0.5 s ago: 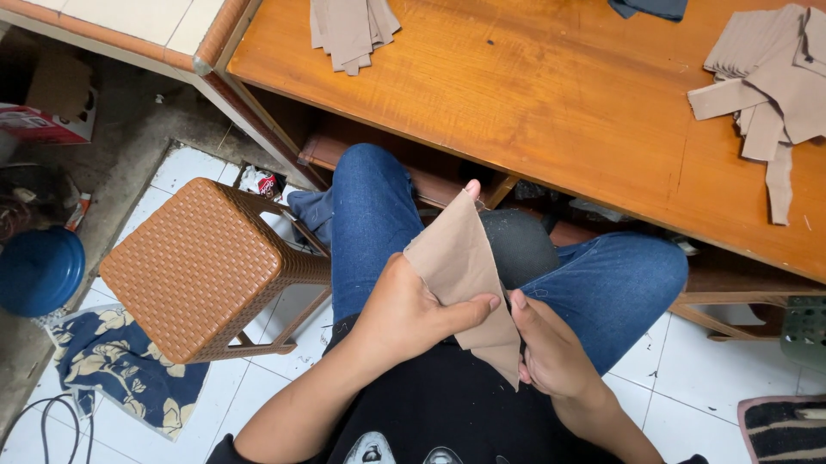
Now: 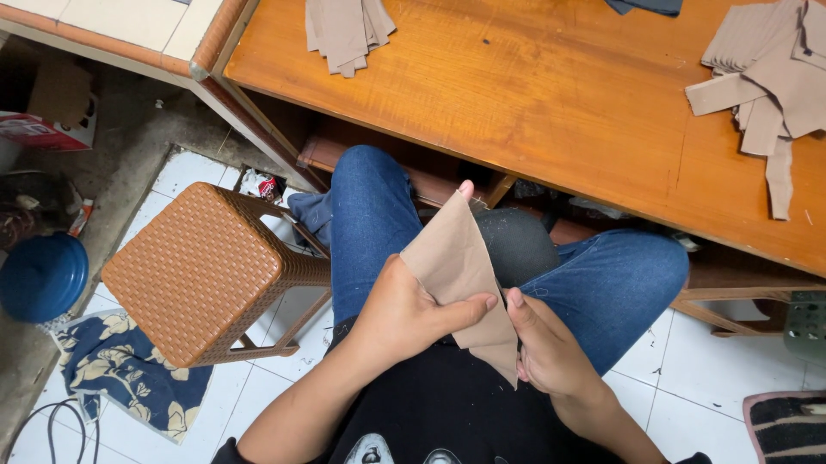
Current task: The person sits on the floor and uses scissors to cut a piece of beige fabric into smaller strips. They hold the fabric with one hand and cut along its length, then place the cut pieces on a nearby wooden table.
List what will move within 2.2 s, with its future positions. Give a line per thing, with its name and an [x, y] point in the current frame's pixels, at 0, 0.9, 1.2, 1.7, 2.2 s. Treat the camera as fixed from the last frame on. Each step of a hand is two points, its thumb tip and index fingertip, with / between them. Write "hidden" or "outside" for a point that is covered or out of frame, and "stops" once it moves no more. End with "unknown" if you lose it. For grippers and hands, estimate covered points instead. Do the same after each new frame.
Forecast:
left hand: [491, 294]/[466, 185] [502, 310]/[478, 193] [504, 309]/[482, 195] stops
right hand: [511, 293]/[488, 338] [517, 286]/[497, 342] [520, 285]/[497, 343] [519, 283]/[502, 350] [521, 284]/[497, 339]

